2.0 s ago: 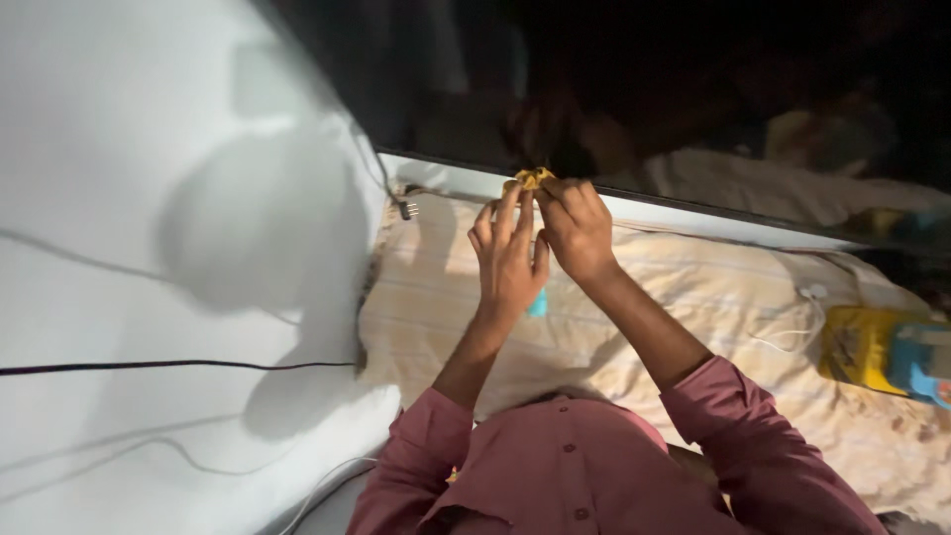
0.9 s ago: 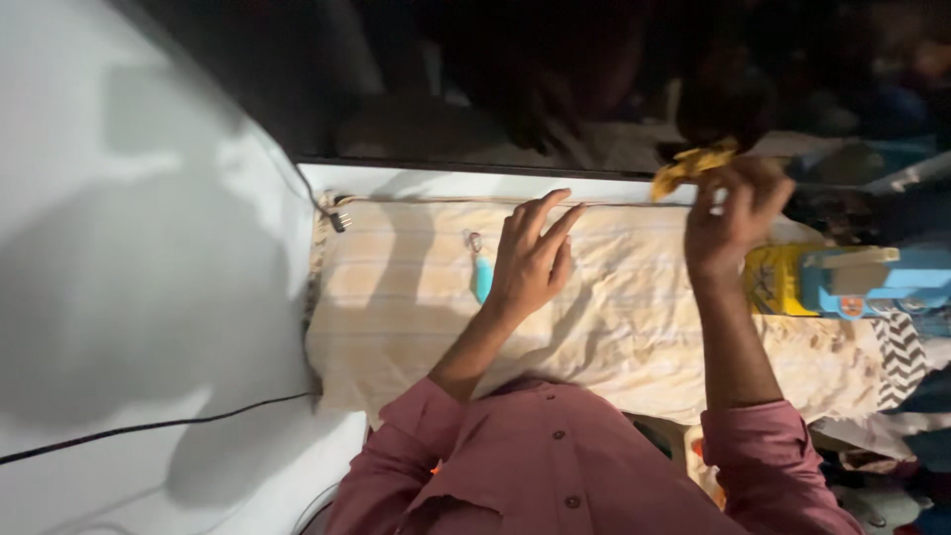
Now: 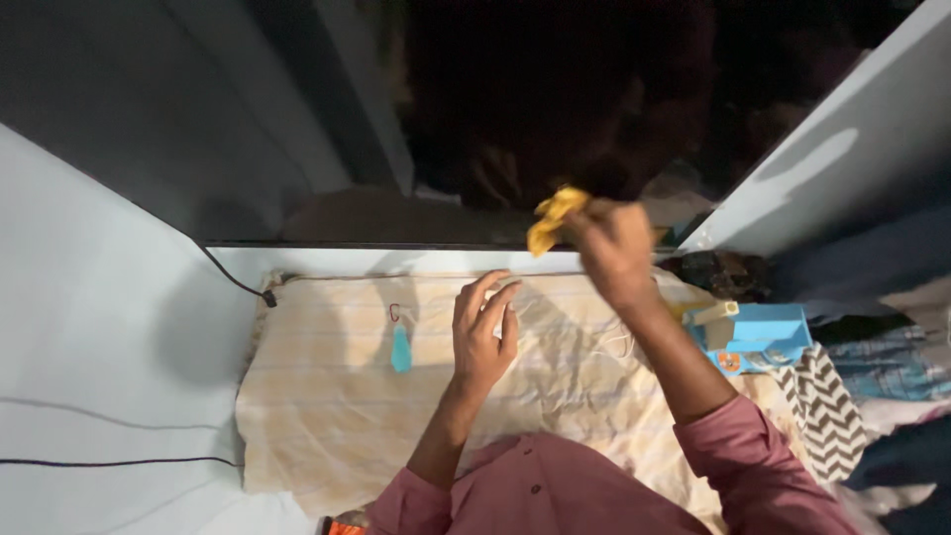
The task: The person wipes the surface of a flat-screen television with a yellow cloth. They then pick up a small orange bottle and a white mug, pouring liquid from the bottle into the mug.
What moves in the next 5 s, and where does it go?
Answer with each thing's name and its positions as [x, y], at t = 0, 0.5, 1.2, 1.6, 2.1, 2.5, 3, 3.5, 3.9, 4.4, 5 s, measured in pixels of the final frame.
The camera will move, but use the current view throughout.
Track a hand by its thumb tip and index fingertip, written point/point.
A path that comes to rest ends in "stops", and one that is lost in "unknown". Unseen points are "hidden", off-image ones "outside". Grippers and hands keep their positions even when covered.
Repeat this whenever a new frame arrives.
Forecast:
yellow cloth: [556, 218] [576, 185] [646, 135] [661, 106] [596, 145] [586, 148] [620, 253] [581, 250] [620, 199] [656, 166] [691, 108]
left hand: [508, 307]/[516, 283] [553, 286]/[558, 247] [618, 232]/[632, 172] [618, 228]/[632, 173] [598, 232]/[609, 187] [580, 222]/[578, 185] [551, 237]/[539, 230] [554, 248]/[553, 232] [583, 165]/[574, 158] [630, 191]/[640, 154] [635, 192]/[638, 147]
right hand: [587, 217]/[577, 206] [597, 178]/[595, 166] [625, 161]/[647, 130] [643, 142]/[642, 123] [608, 151]/[608, 134] [598, 151]/[616, 142] [619, 222]/[631, 222] [623, 229]/[637, 222] [678, 179]/[681, 172] [676, 159]/[697, 144] [616, 142]/[641, 107]

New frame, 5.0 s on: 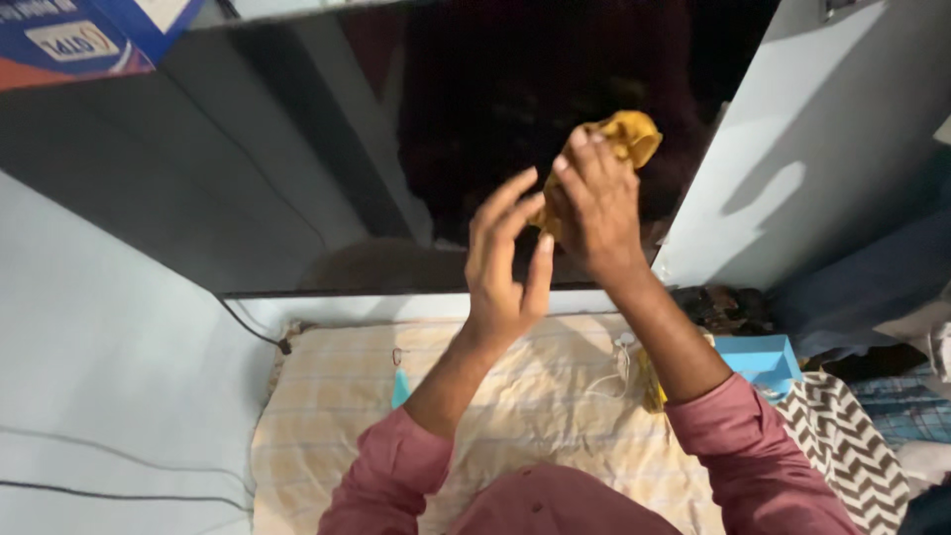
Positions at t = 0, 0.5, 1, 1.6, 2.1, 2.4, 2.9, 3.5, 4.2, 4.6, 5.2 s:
yellow cloth: [609, 156] [569, 173] [580, 203] [555, 206] [588, 199] [612, 116] [639, 124] [671, 117] [644, 141] [636, 91] [492, 185]
left hand: [548, 231]/[539, 193] [545, 250]/[550, 222] [535, 261]/[536, 231] [483, 271]/[481, 241] [514, 263]/[508, 211] [541, 261]/[535, 206] [584, 255]/[587, 203] [626, 231]/[629, 179] [641, 237]/[614, 156] [619, 221]/[582, 127] [491, 275]/[455, 203]
right hand: [554, 189]/[560, 159] [547, 202]/[547, 179] [538, 228]/[544, 190] [519, 223]/[550, 174] [530, 219]/[560, 170] [573, 156]/[628, 106] [595, 167]/[648, 113] [613, 153]/[659, 104] [600, 174]/[629, 124] [576, 128]/[612, 72] [475, 209]/[488, 167]

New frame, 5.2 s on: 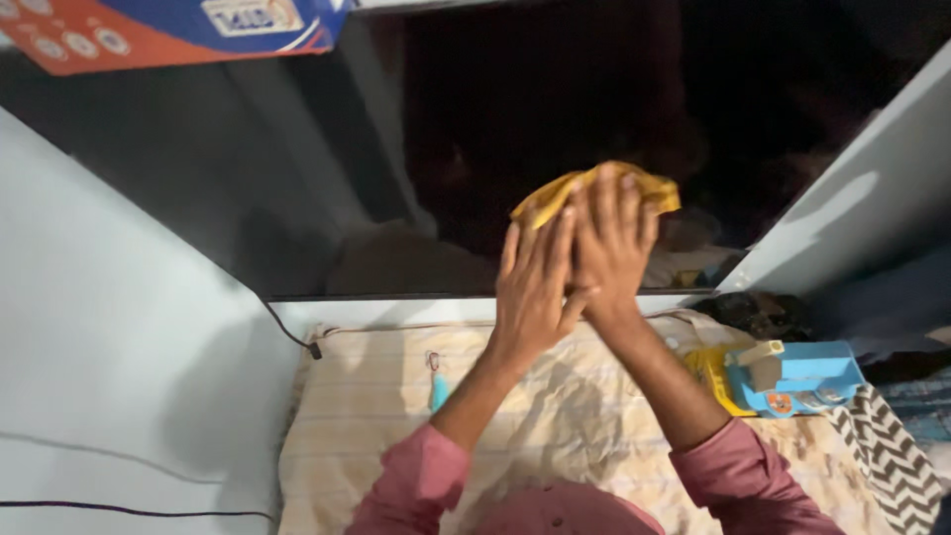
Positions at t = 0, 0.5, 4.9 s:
yellow cloth: [594, 193] [543, 74] [340, 103]
blue and orange GTPL box: [178, 27] [178, 27] outside
left hand: [599, 284]/[561, 210] [344, 157]/[246, 144] [165, 31]/outside
right hand: [565, 217]/[583, 175] [496, 113]/[533, 30] [337, 135]/[308, 69]

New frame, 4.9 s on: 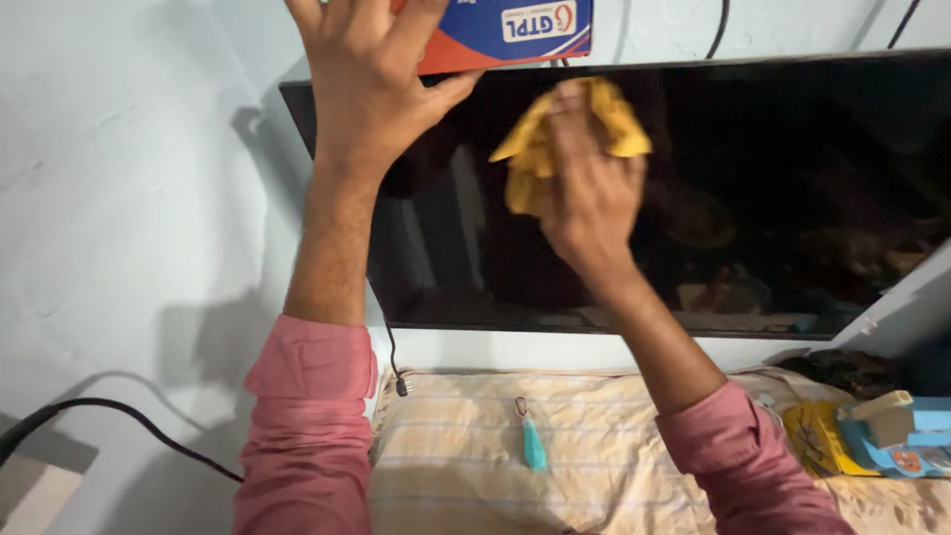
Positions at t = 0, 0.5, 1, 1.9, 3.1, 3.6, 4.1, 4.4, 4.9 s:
yellow cloth: [571, 137] [572, 127] [591, 137] [568, 139] [596, 131] [607, 128] [559, 137] [620, 115] [595, 113]
blue and orange GTPL box: [483, 27] [496, 44] [509, 60] [511, 59] hidden hidden hidden [502, 53] [501, 43]
right hand: [553, 164]/[558, 107] [549, 144]/[565, 101] [525, 162]/[581, 106] [533, 166]/[543, 121] [558, 147]/[577, 98] [563, 145]/[598, 91] [532, 154]/[553, 98] [572, 140]/[603, 85] [538, 133]/[575, 76]

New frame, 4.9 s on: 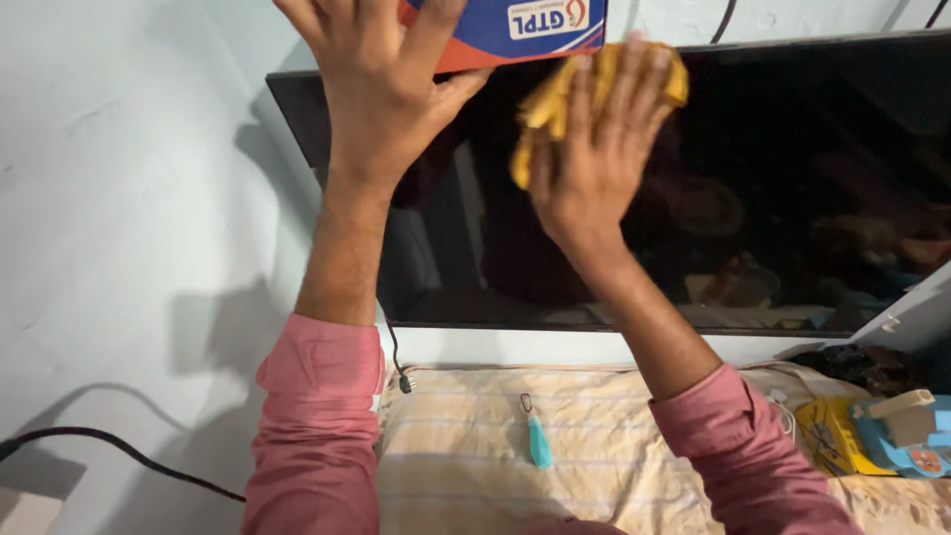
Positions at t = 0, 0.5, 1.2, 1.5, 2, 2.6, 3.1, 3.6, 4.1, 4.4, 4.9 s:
yellow cloth: [600, 101] [651, 70] [748, 64] [703, 76] [739, 64] [809, 62] [776, 69] [817, 61] [624, 100] [638, 109] [608, 126]
blue and orange GTPL box: [498, 25] [509, 26] [507, 40] [501, 36] [497, 25] [481, 39] [479, 38] [490, 32] [488, 34] [492, 35] [497, 40]
left hand: [475, 63]/outside [493, 53]/outside [488, 69]/outside [484, 81]/outside [482, 81]/outside [463, 92]/outside [458, 92]/outside [473, 85]/outside [467, 90]/outside [474, 83]/outside [480, 86]/outside
right hand: [539, 123]/[579, 60] [596, 100]/[630, 28] [677, 89]/[726, 14] [677, 100]/[707, 27] [709, 88]/[735, 20] [770, 95]/[790, 23] [731, 101]/[761, 22] [751, 90]/[795, 16] [596, 145]/[601, 81] [578, 158]/[604, 89] [559, 168]/[586, 98]

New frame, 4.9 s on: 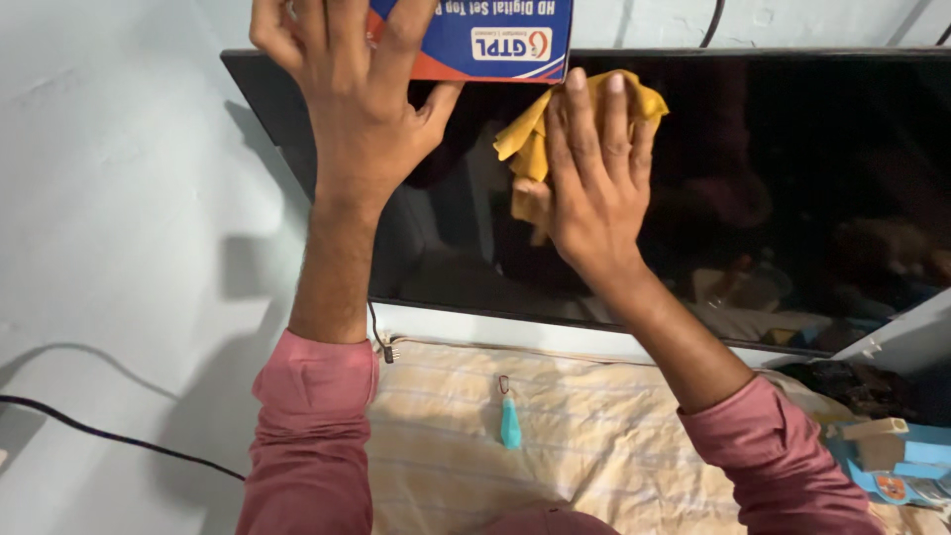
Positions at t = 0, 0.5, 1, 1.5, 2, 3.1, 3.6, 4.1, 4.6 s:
yellow cloth: [580, 131] [572, 137] [544, 162] [561, 157] [559, 158] [544, 153] [504, 153] [541, 141] [500, 144]
blue and orange GTPL box: [458, 36] [464, 36] [466, 34] [464, 35] [466, 35] [449, 17] [462, 14] [451, 11] [452, 24]
right hand: [528, 170]/[557, 100] [563, 159]/[554, 102] [535, 180]/[517, 129] [513, 189]/[540, 107] [515, 156]/[533, 107] [516, 157]/[550, 91] [469, 158]/[493, 89] [511, 130]/[540, 59] [474, 151]/[500, 89]

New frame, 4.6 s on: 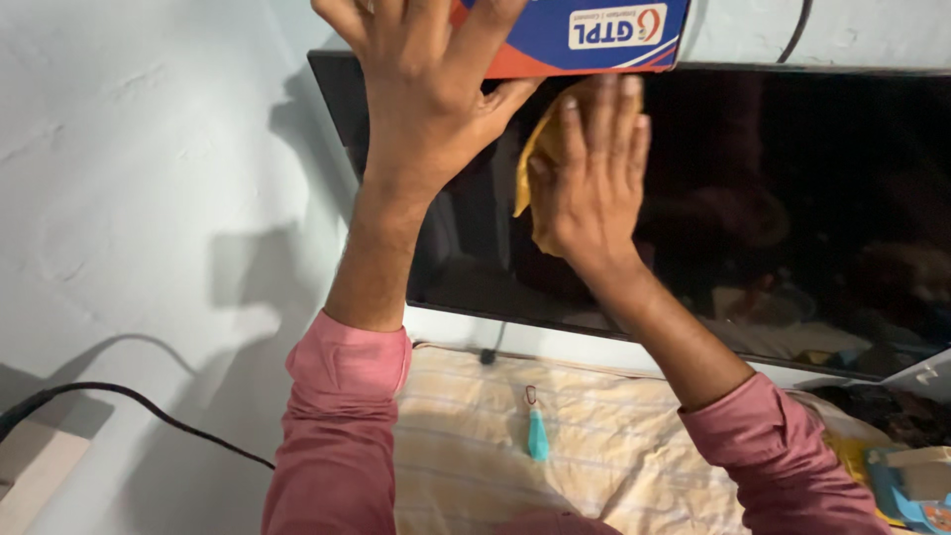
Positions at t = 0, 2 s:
yellow cloth: [572, 152] [537, 127]
right hand: [541, 157]/[581, 96] [508, 162]/[518, 107]

